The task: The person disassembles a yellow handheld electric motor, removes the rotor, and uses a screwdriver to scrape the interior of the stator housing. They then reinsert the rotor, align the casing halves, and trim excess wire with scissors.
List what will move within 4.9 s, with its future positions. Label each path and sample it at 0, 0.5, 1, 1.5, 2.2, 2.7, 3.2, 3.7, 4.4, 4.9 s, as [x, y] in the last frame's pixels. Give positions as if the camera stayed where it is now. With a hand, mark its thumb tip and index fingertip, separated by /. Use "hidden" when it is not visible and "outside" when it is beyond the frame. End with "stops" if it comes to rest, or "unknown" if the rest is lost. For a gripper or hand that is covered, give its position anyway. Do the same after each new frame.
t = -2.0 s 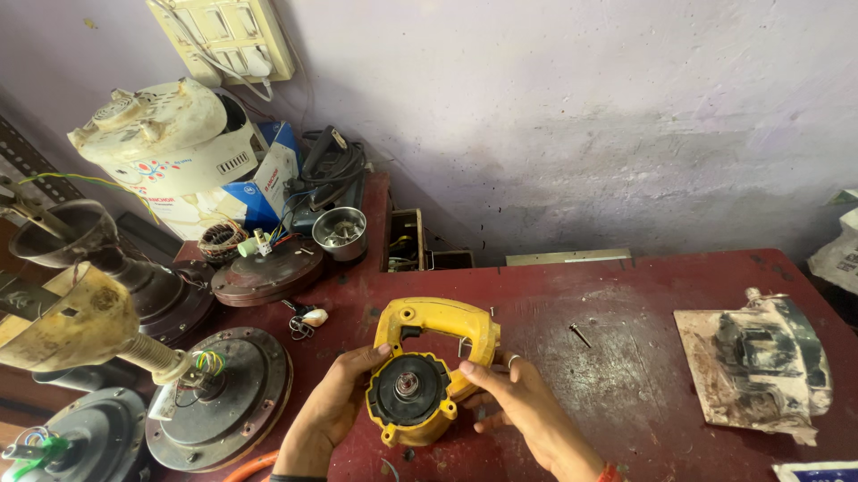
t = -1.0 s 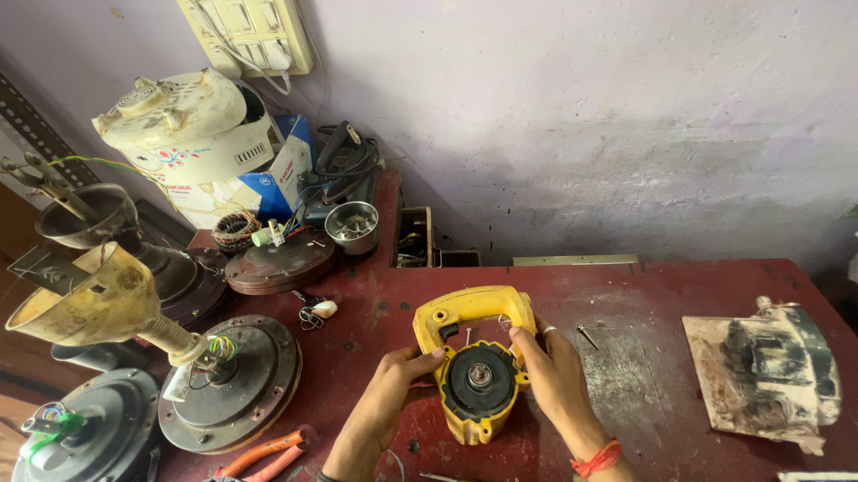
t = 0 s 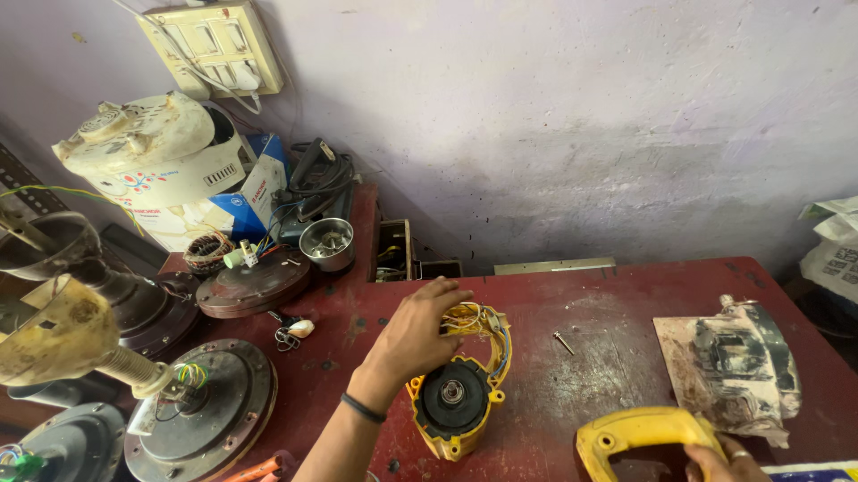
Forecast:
yellow U-shaped handle cover: [652, 427] [619, 425] [625, 414] stops
left hand: [459, 339]/[470, 289] [477, 333]/[482, 321] [431, 285]/[439, 291] [444, 316]/[447, 290] [449, 318]/[460, 264] [452, 294]/[459, 293] [455, 289]/[460, 300] [461, 299]/[462, 305] [469, 302]/[469, 305] [470, 302]/[472, 304]
right hand: [690, 412]/[694, 403] [620, 413]/[643, 388] [541, 381]/[546, 364] [539, 392]/[539, 379] [497, 334]/[497, 322] [524, 345]/[516, 346] [459, 296]/[460, 282] [478, 287]/[478, 288] [469, 297]/[465, 295] [553, 256]/[555, 256]

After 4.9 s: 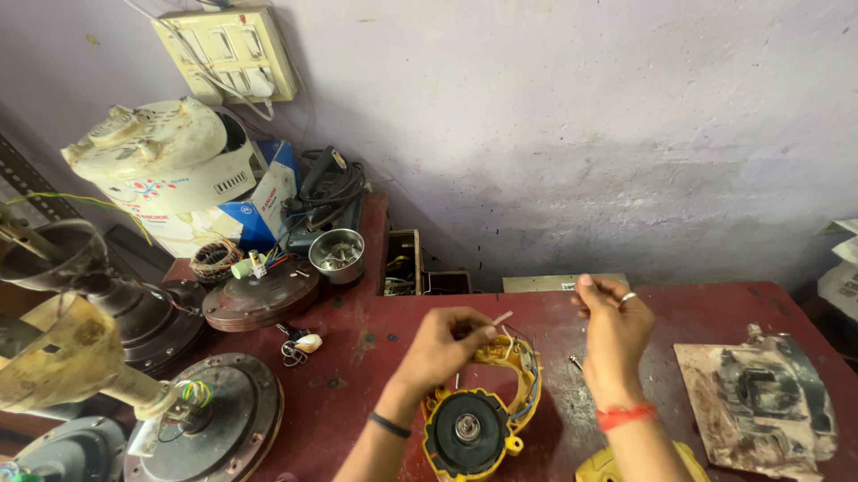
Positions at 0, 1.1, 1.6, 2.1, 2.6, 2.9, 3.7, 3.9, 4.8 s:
yellow motor housing with rotor and wires: [472, 415] hidden hidden hidden [519, 468] [519, 468] [475, 420] stops
yellow-handled scissors: hidden hidden hidden [409, 244] [529, 306] [575, 363] [565, 372] [557, 386] [560, 384]
left hand: [491, 329]/[492, 330] [396, 276]/[375, 253] [405, 263]/[393, 253] [416, 254]/[412, 260] [498, 359]/[491, 352] [532, 395]/[535, 371] [494, 317]/[502, 320] [491, 316]/[501, 320] [487, 321]/[501, 323]
right hand: [580, 282]/[581, 281] [503, 449]/[505, 406] [503, 445]/[505, 406] [504, 444]/[504, 406] [545, 390]/[549, 356] [542, 350]/[538, 309] [520, 402]/[540, 353] [518, 412]/[526, 358] [540, 393]/[542, 341]

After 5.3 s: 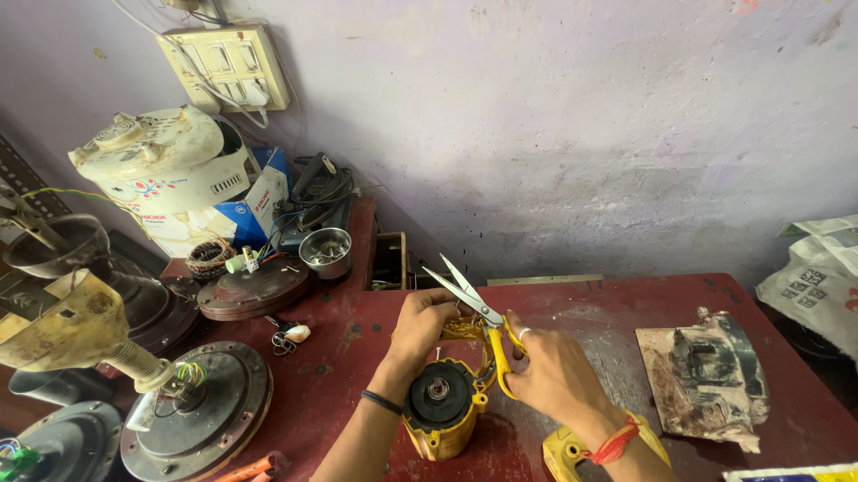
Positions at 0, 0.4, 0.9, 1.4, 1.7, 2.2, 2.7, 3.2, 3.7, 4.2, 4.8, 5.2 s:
yellow-handled scissors: [495, 325] [493, 325] [596, 326] [599, 335] [597, 338] [567, 358] stops
left hand: [454, 310]/[469, 307] [455, 300]/[467, 309] [444, 292]/[451, 302] [438, 294]/[457, 282] [451, 293]/[460, 290] [448, 296]/[456, 306] [452, 299]/[461, 308] [455, 303]/[461, 311] [456, 304]/[462, 312] [460, 306]/[464, 313] [461, 313]/[463, 319] [464, 314]/[466, 318]
right hand: [515, 372]/[510, 305] [511, 371]/[512, 313] [585, 358]/[611, 333] [585, 367]/[607, 356] [582, 376]/[598, 366] [483, 309]/[474, 292] [473, 309]/[467, 307] [470, 315]/[474, 309] [472, 311]/[477, 306] [477, 313]/[480, 313] [478, 322]/[482, 314] [477, 317]/[480, 327]

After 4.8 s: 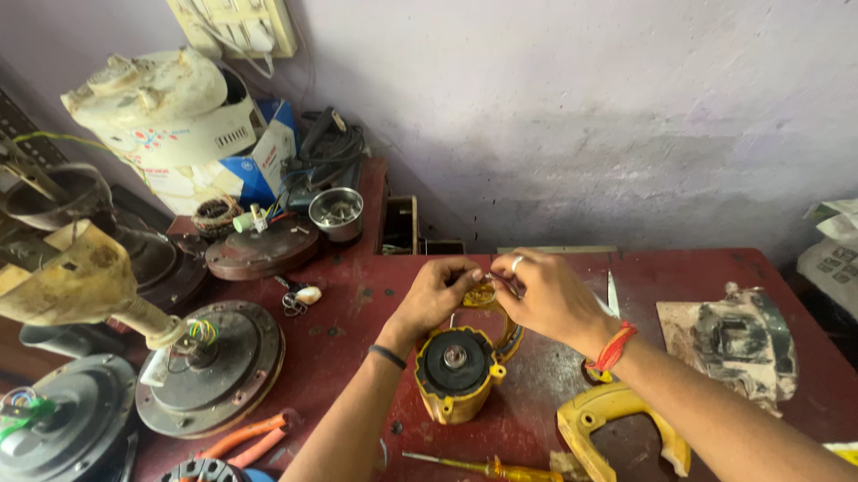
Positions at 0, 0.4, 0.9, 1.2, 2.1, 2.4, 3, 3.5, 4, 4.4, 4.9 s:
left hand: [478, 274]/[479, 279] [480, 275]/[482, 278] [480, 276]/[481, 282] [460, 252]/[465, 268] [464, 255]/[471, 268] [476, 265]/[482, 276] [483, 276]/[490, 279] [478, 276]/[481, 287] [477, 282]/[480, 293] [476, 281]/[478, 294] [484, 295]/[489, 291]
right hand: [497, 283]/[501, 274] [494, 277]/[496, 288] [498, 285]/[493, 277] [526, 240]/[521, 248] [501, 273]/[498, 275] [503, 284]/[499, 280] [492, 289]/[490, 283] [502, 281]/[483, 270] [502, 288]/[491, 278] [496, 289]/[489, 276] [483, 291]/[495, 281]

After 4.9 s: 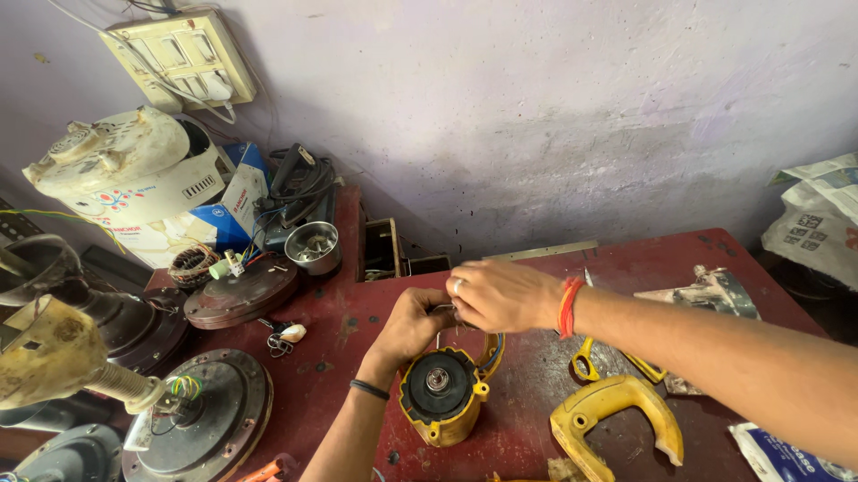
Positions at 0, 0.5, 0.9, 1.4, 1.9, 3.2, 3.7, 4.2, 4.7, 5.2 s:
left hand: [461, 315]/[466, 310] [463, 320]/[460, 312] [463, 322]/[461, 316] [462, 322]/[461, 314] [461, 317]/[459, 311] [461, 316]/[461, 313] [463, 316]/[461, 310] [462, 314]/[462, 309] [428, 288]/[441, 277] [413, 313]/[416, 323]
right hand: [457, 312]/[468, 300] [466, 285]/[463, 278] [479, 317]/[467, 303] [469, 320]/[478, 307] [473, 297]/[475, 294] [481, 319]/[469, 304] [463, 302]/[473, 305] [478, 312]/[478, 303] [488, 274]/[492, 277] [477, 342]/[472, 328]

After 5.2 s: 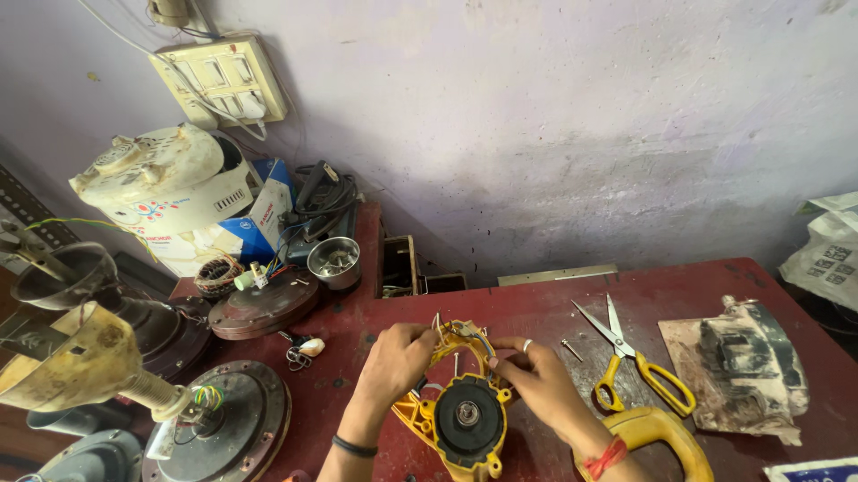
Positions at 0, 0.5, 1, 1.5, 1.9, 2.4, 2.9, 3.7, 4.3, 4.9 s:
yellow motor housing with rotor and wires: [461, 403] [473, 414] stops
left hand: [432, 331]/[434, 341] [463, 353]/[458, 348] [470, 351]/[465, 322] [460, 348]/[471, 327] [471, 351]/[468, 319] [480, 322]/[463, 316] [476, 321]/[470, 315] [470, 319]/[465, 312] [436, 343]/[446, 340] [441, 335]/[447, 338]
right hand: [494, 363]/[489, 348] [507, 363]/[503, 346] [507, 348]/[506, 343] [514, 355]/[513, 342] [510, 362]/[510, 353] [504, 354]/[504, 348] [507, 355]/[505, 344] [507, 348]/[507, 344] [476, 335]/[477, 325] [480, 334]/[475, 326]

